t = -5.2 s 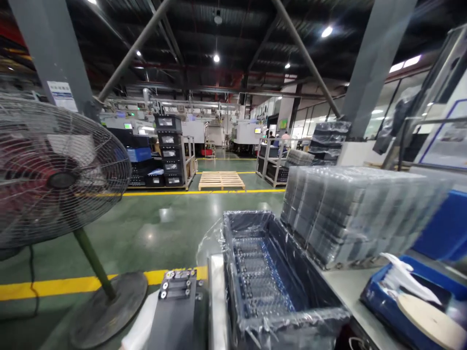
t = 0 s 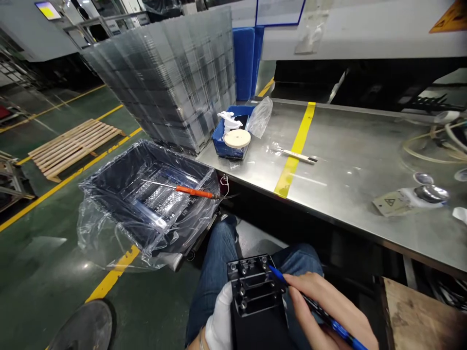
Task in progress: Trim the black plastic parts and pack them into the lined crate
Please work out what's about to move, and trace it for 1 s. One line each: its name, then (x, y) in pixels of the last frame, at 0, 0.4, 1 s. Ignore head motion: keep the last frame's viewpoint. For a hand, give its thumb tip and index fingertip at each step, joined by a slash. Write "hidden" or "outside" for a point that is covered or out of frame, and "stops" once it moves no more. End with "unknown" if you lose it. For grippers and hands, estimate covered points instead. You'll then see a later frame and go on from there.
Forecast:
blue pen-shaped deburring tool: (318, 309) (312, 315) (291, 313)
right hand: (293, 292)/(284, 283) (288, 299)/(278, 291) (262, 294)/(252, 284)

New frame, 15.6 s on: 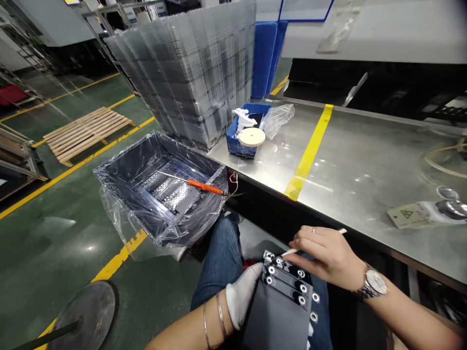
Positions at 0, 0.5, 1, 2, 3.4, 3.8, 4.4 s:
black plastic part with metal inserts: hidden hidden (270, 314) hidden hidden (248, 273) hidden
white-handled trimming knife: (305, 246) (321, 288) (322, 305) (322, 301) (317, 287) (293, 268) (305, 263)
right hand: (286, 250)/(293, 251) (309, 287)/(291, 279) (305, 297)/(291, 285) (309, 298)/(293, 290) (317, 292)/(302, 279) (295, 274)/(284, 258) (307, 269)/(296, 254)

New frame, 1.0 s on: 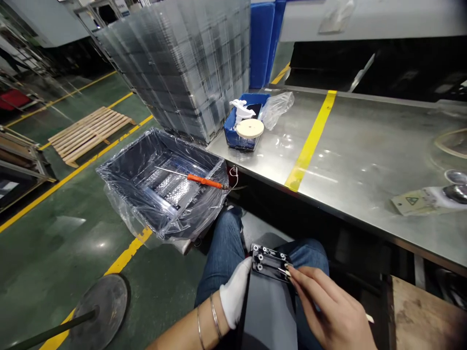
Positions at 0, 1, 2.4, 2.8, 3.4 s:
black plastic part with metal inserts: (270, 301) hidden hidden (249, 264) hidden
white-handled trimming knife: (320, 292) (320, 288) (315, 275) (291, 257) (302, 252)
right hand: (303, 285)/(289, 273) (306, 285)/(291, 278) (315, 280)/(299, 267) (293, 263)/(282, 248) (305, 258)/(294, 243)

